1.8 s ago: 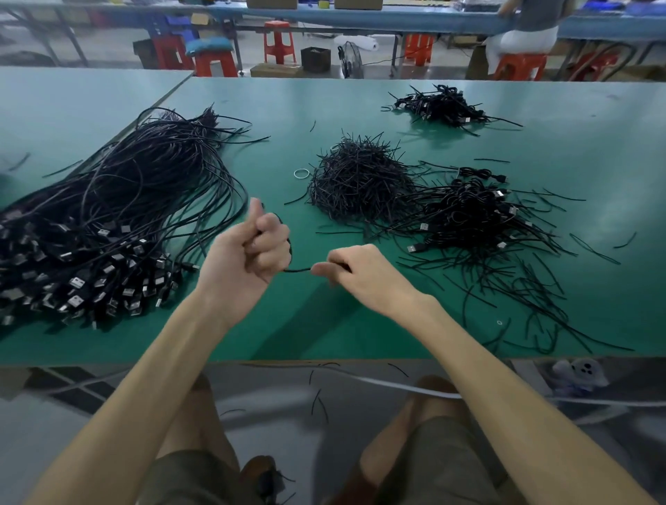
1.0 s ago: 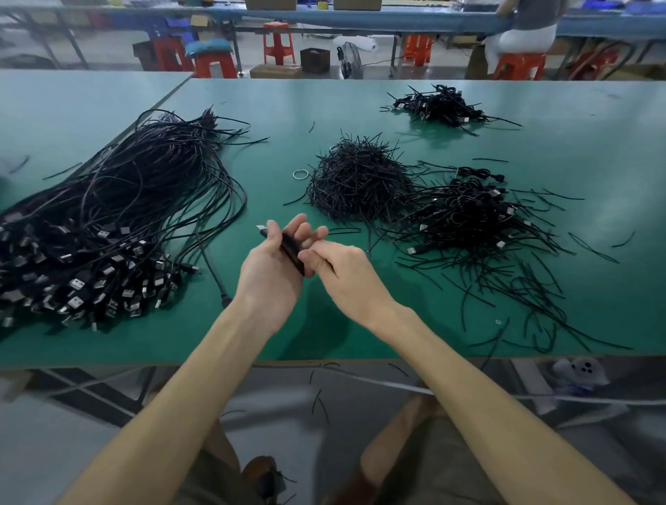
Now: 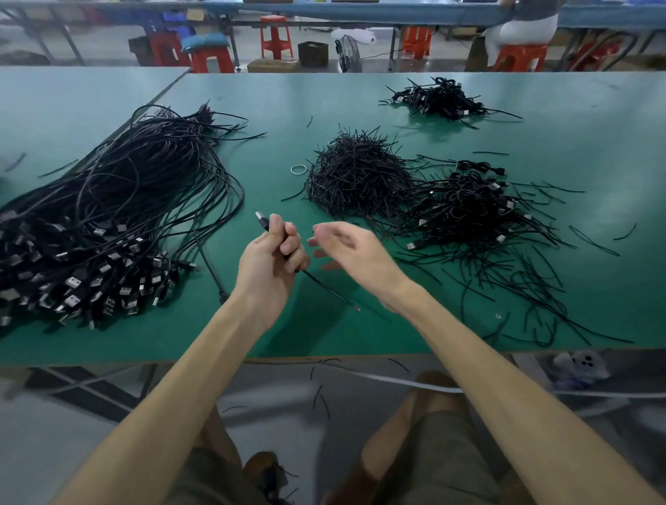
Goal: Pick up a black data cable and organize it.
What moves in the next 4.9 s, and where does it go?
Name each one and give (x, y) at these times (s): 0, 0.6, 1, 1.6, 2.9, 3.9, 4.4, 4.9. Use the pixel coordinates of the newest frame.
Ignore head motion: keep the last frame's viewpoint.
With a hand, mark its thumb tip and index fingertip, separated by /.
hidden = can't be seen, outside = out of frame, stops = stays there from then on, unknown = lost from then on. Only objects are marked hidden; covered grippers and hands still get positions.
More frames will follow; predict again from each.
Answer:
black USB data cable: (289, 253) (308, 258) (316, 252) (304, 258) (284, 211) (312, 222) (309, 234) (307, 233)
black twist tie: hidden hidden hidden hidden (330, 229) (300, 222) (299, 241) (297, 243)
left hand: (278, 216)/(293, 233) (308, 228)/(322, 253) (313, 248)/(326, 260) (310, 260)/(311, 249) (275, 218)/(289, 236) (299, 222)/(301, 246) (295, 230)/(308, 253) (293, 232)/(285, 253)
right hand: (316, 234)/(314, 234) (301, 279)/(307, 267) (315, 278)/(310, 259) (324, 262)/(326, 257) (341, 226)/(348, 227) (312, 233)/(318, 235) (296, 250)/(294, 231) (298, 248)/(297, 243)

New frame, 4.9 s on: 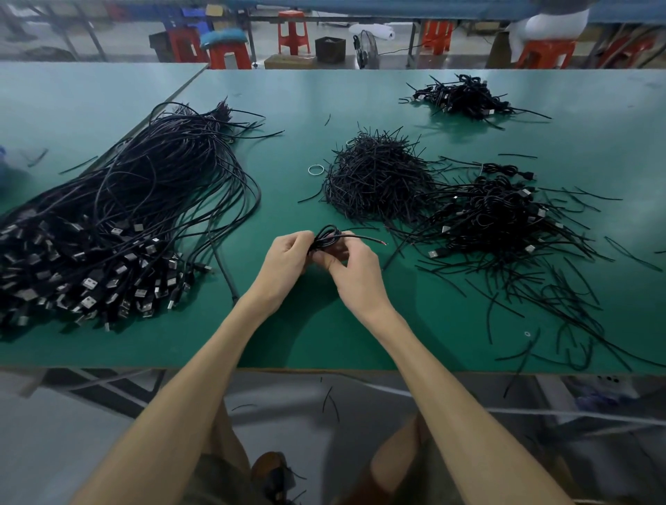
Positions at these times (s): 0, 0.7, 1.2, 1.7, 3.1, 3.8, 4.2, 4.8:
black USB data cable: (326, 238) (324, 236) (322, 241) (310, 260) (338, 249) (333, 255) (336, 246) (345, 248)
left hand: (310, 237)/(302, 258) (307, 232)/(299, 258) (312, 232)/(316, 230) (296, 254)/(328, 236) (333, 248)/(344, 244) (315, 233)/(331, 221) (322, 250)/(324, 249) (348, 219)/(342, 239)
right hand: (316, 253)/(314, 248) (323, 254)/(320, 250) (330, 250)/(328, 249) (319, 261)/(319, 260) (330, 250)/(333, 258) (332, 257)/(330, 260) (323, 256)/(327, 258) (335, 252)/(337, 262)

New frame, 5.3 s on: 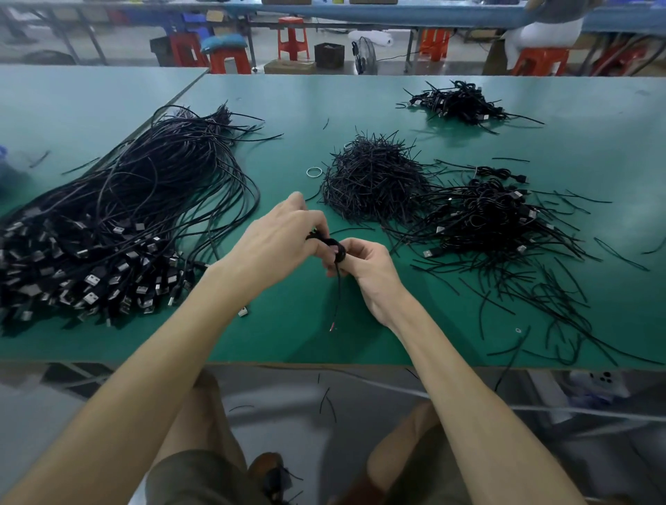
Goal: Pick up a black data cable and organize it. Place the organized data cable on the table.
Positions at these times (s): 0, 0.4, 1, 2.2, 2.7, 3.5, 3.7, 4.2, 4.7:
black USB data cable: (333, 249) (330, 231) (333, 246) (503, 176) stops
black USB data cable: (218, 255) (218, 255) (218, 255) (316, 256) (305, 241) (337, 264) (335, 260) (321, 247) (284, 256)
left hand: (336, 252)/(327, 242) (341, 226)/(308, 238) (321, 246)/(334, 239) (327, 252)/(332, 274) (306, 186)/(342, 228) (343, 263)/(324, 298) (325, 242)/(328, 287) (317, 251)/(339, 249) (270, 220)/(309, 233)
right hand: (324, 254)/(328, 258) (327, 256)/(328, 257) (336, 240)/(332, 245) (434, 212)/(435, 192) (314, 290)/(307, 263) (338, 266)/(354, 278) (341, 261)/(357, 280) (322, 231)/(336, 266) (303, 273)/(309, 300)

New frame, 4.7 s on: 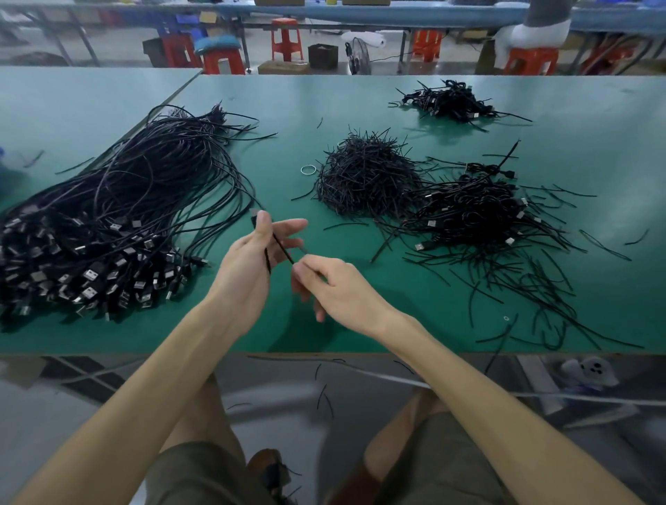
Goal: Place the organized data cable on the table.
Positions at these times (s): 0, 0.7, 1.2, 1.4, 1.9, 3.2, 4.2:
black USB data cable: (279, 247) (289, 244) (287, 257) (295, 243) (292, 248) (316, 252) (293, 208)
left hand: (265, 214)/(303, 227) (289, 250)/(301, 254) (268, 203)/(266, 248) (307, 247)/(319, 268) (256, 208)/(273, 216) (312, 247)/(310, 246) (283, 214)/(291, 239)
right hand: (298, 265)/(303, 291) (302, 234)/(320, 261) (315, 253)/(352, 265) (321, 219)/(337, 250) (308, 248)/(316, 282) (333, 258)/(321, 246) (347, 225)/(352, 225)

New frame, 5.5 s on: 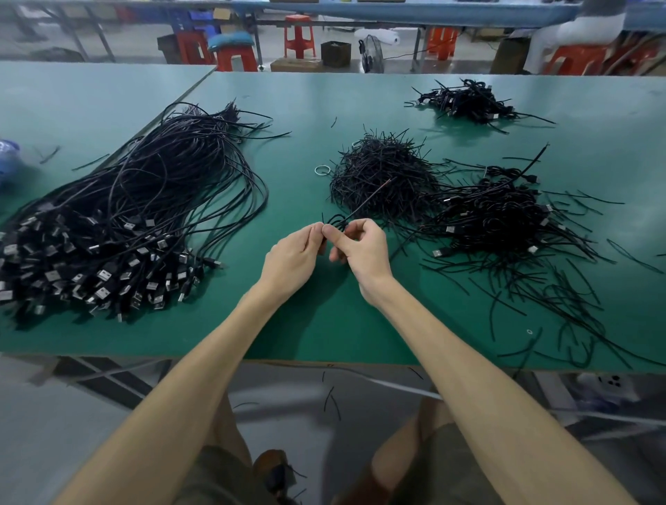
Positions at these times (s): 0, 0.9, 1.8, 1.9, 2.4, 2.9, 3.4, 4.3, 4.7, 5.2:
black USB data cable: (337, 223) (324, 227) (312, 223) (310, 222) (317, 227) (319, 228) (320, 229) (327, 228) (327, 237) (320, 234)
black twist tie: (324, 224) (313, 235) (306, 236) (304, 236) (307, 239) (313, 240) (313, 241) (329, 235) (332, 238) hidden
left hand: (319, 223)/(317, 252) (308, 222)/(319, 252) (296, 224)/(296, 248) (295, 224)/(295, 247) (301, 224)/(299, 251) (304, 222)/(303, 252) (304, 227)/(306, 255) (323, 240)/(322, 218) (326, 253)/(330, 208) (319, 239)/(326, 219)
right hand: (323, 226)/(344, 232) (309, 239)/(313, 233) (312, 244)/(314, 243) (309, 242)/(312, 239) (310, 245)/(318, 244) (319, 244)/(319, 244) (320, 243)/(319, 247) (335, 232)/(335, 240) (338, 236)/(334, 242) (322, 238)/(321, 245)

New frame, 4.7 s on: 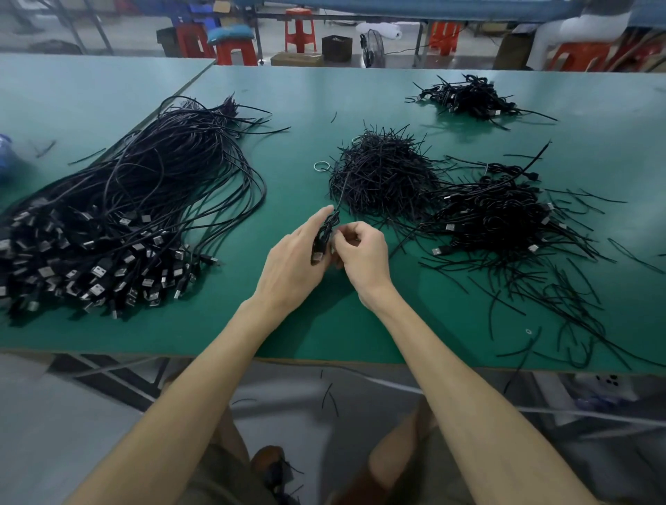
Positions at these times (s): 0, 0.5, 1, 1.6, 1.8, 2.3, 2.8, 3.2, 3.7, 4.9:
black USB data cable: (325, 234) (318, 231) (331, 227) (316, 244) (318, 244) (318, 234) (316, 234) (316, 231) (316, 237) (505, 201)
left hand: (324, 250)/(328, 205) (317, 236)/(324, 216) (302, 231)/(334, 214) (313, 218)/(300, 209) (295, 234)/(321, 216) (324, 224)/(296, 247) (304, 230)/(310, 218) (313, 228)/(302, 238) (319, 218)/(304, 247) (326, 258)/(342, 261)
right hand: (336, 233)/(333, 239) (320, 235)/(319, 242) (327, 229)/(327, 238) (321, 238)/(322, 244) (323, 237)/(323, 244) (321, 235)/(321, 246) (322, 238)/(322, 244) (321, 237)/(321, 243) (322, 233)/(322, 242) (493, 182)/(494, 202)

